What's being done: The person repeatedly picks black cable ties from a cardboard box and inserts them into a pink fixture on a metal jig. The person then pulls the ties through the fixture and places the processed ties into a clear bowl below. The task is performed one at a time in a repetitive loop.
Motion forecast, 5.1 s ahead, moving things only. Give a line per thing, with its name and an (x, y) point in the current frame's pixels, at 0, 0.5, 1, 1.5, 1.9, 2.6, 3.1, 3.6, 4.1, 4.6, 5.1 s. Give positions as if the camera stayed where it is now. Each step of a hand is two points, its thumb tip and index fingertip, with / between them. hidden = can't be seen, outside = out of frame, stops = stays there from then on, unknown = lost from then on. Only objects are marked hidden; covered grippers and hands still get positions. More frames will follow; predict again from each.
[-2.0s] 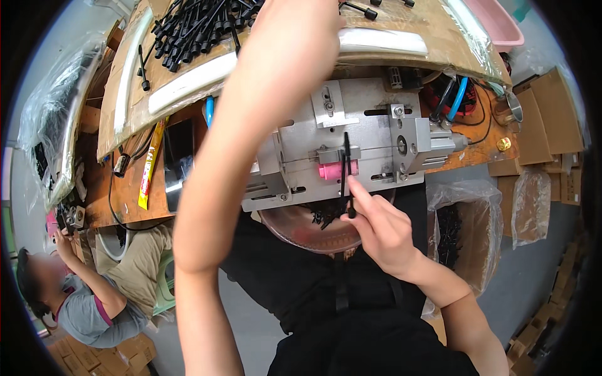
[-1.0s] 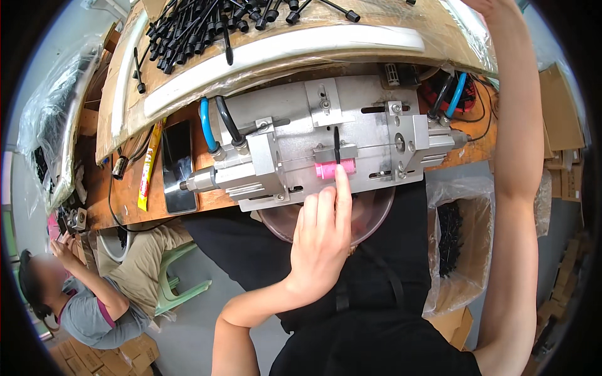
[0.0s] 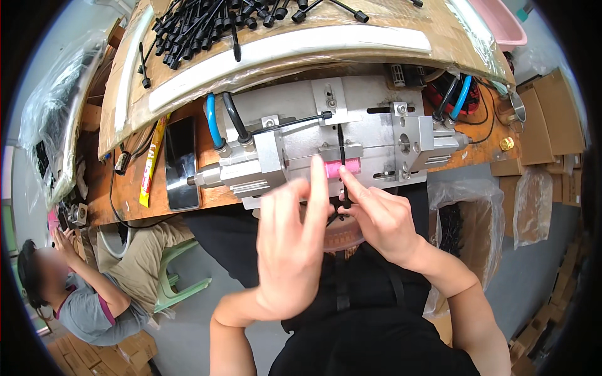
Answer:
black cable tie: (290, 123) (363, 95) (463, 71) (491, 47) (492, 68) (418, 151) (380, 158) (344, 158) hidden hidden hidden
black cable tie: (309, 8) (309, 8) (326, 8) (343, 9) (332, 144) (343, 143) (343, 147) hidden hidden hidden hidden
black cable tie: hidden hidden hidden hidden hidden hidden hidden hidden hidden (343, 13) (341, 145)
black cable tie: hidden outside outside outside outside outside outside outside outside (407, 3) (459, 18)
left hand: (317, 209)/(321, 155) (315, 114)/(318, 111) (334, 20)/(325, 9) (301, 32)/(314, 20) (328, 211)/(336, 158) (341, 211)/(344, 162) (344, 215)/(339, 167) (324, 226)/(317, 172) (313, 0)/outside (302, 44)/(312, 26) (347, 208)/(348, 161)
right hand: (348, 206)/(343, 163) (401, 175)/(408, 140) (507, 77)/(484, 61) (529, 79)/(510, 57) (535, 100)/(509, 68) (398, 204)/(412, 161) (374, 207)/(381, 163) (349, 214)/(345, 166) (404, 8)/(407, 1) outside (498, 50)/(467, 33)

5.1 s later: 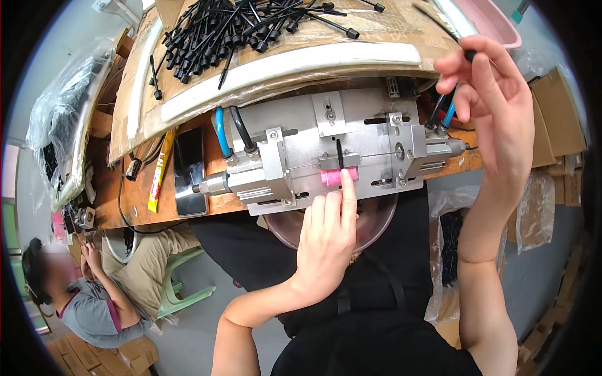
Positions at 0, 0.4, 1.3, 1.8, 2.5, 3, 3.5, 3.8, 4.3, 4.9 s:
black cable tie: (444, 28) (374, 169) hidden hidden hidden hidden hidden hidden hidden hidden
black cable tie: hidden hidden hidden hidden hidden outside (338, 154) (338, 155) hidden hidden
black cable tie: hidden hidden hidden hidden hidden (329, 13) (400, 2) (477, 9) (340, 169) hidden
left hand: (346, 215)/(345, 170) (344, 221)/(336, 171) (269, 20)/(269, 11) outside outside (193, 28)/(189, 5) (336, 217)/(341, 172) (337, 216)/(344, 171) (302, 18)/(292, 8) (267, 94)/(267, 55)
right hand: (482, 56)/(453, 42) (372, 218)/(377, 180) (329, 7)/(328, 5) outside outside (340, 27)/(343, 16) outside (462, 52)/(461, 25) (346, 216)/(342, 178) (383, 6)/outside

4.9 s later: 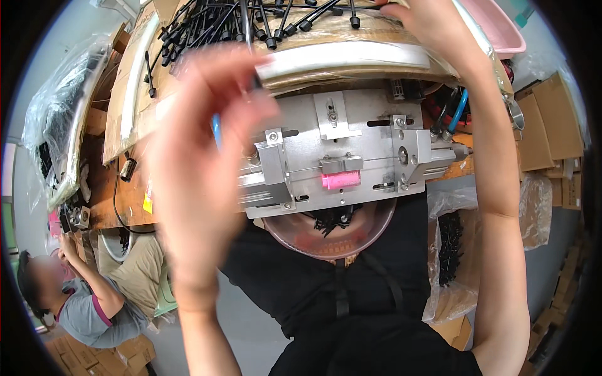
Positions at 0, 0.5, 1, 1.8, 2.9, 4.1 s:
black cable tie: (248, 38) (339, 159) (338, 189) hidden hidden hidden
black cable tie: hidden hidden hidden (280, 21) (336, 173) hidden
left hand: (252, 101)/(251, 56) (334, 226)/(339, 177) (267, 37)/(265, 20) (255, 143)/(254, 71) (296, 28)/(289, 30) (268, 63)/(274, 32)
right hand: outside (487, 31)/(471, 10) (345, 228)/(350, 192) (286, 18)/(289, 14) (347, 222)/(337, 187) (358, 226)/(358, 196)

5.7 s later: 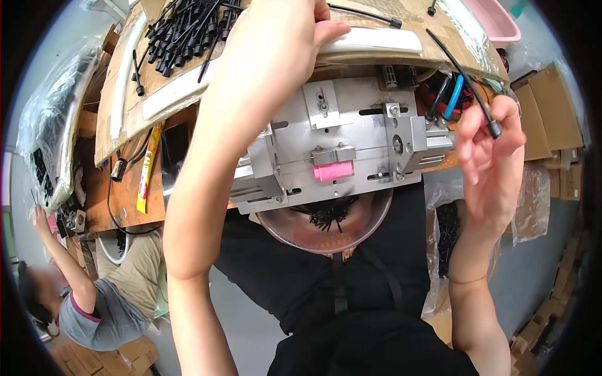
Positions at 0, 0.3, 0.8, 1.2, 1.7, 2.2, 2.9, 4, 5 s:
black cable tie: (464, 81) (462, 110) (399, 179) (333, 164) (331, 171) (331, 171) hidden hidden hidden
black cable tie: hidden hidden hidden hidden hidden outside (333, 149) hidden hidden
left hand: (329, 23)/(317, 21) (336, 209)/(335, 168) (329, 186)/(334, 137) outside (266, 1)/outside outside (328, 214)/(337, 167) (331, 224)/(343, 173) (302, 139)/(315, 72)
right hand: (525, 141)/(492, 106) (491, 156)/(470, 125) (389, 207)/(398, 170) (338, 210)/(335, 171) (407, 106)/(407, 81) (410, 5)/outside (460, 129)/(467, 90) outside (341, 214)/(346, 174)

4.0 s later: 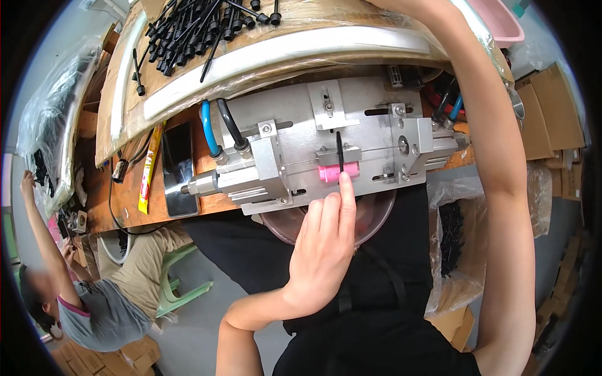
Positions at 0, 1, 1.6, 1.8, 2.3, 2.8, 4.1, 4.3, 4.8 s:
black cable tie: hidden (289, 44) (326, 152) (324, 187) hidden hidden hidden hidden hidden
black cable tie: (414, 4) (414, 4) (414, 4) (414, 4) (414, 4) hidden (375, 197) (329, 157) (325, 153)
left hand: (328, 225)/(337, 174) (294, 144)/(302, 78) (328, 218)/(331, 169) (262, 197)/(260, 149) outside (385, 27)/(400, 16) (336, 254)/(360, 207) (331, 225)/(335, 176) (327, 219)/(330, 168)
right hand: outside (338, 214)/(340, 175) (359, 221)/(369, 200) (335, 245)/(346, 241) (347, 252)/(355, 244) outside (381, 156)/(367, 147) (390, 115)/(374, 104) (404, 113)/(388, 104)

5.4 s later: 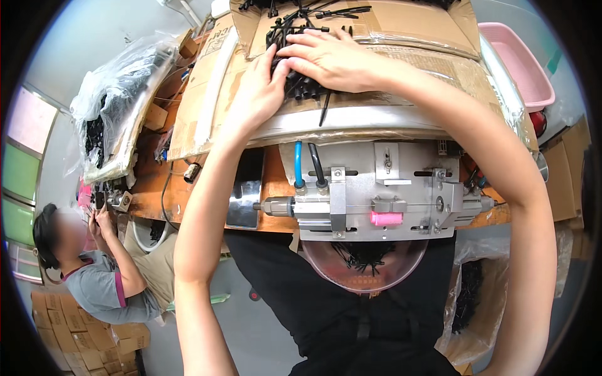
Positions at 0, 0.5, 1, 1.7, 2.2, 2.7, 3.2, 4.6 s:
pile of black cable ties: (299, 64) (380, 54) (376, 70) stops
black cable tie: hidden hidden hidden (357, 147) (386, 199) (387, 220) hidden hidden
black cable tie: hidden hidden hidden hidden (542, 87) (403, 222) (393, 215) hidden
left hand: (287, 59)/(274, 47) (359, 39)/(344, 18) (357, 77)/(361, 66) (347, 210)/(359, 167) (376, 249)/(389, 213) (345, 85)/(340, 67) (352, 131)/(351, 107) (297, 97)/(301, 89)
right hand: (291, 66)/(283, 53) (405, 33)/(386, 17) (415, 67)/(403, 59) (400, 20)/(391, 18) (555, 96)/(533, 73) (395, 259)/(403, 226) (412, 215)/(409, 181) (385, 253)/(386, 224)

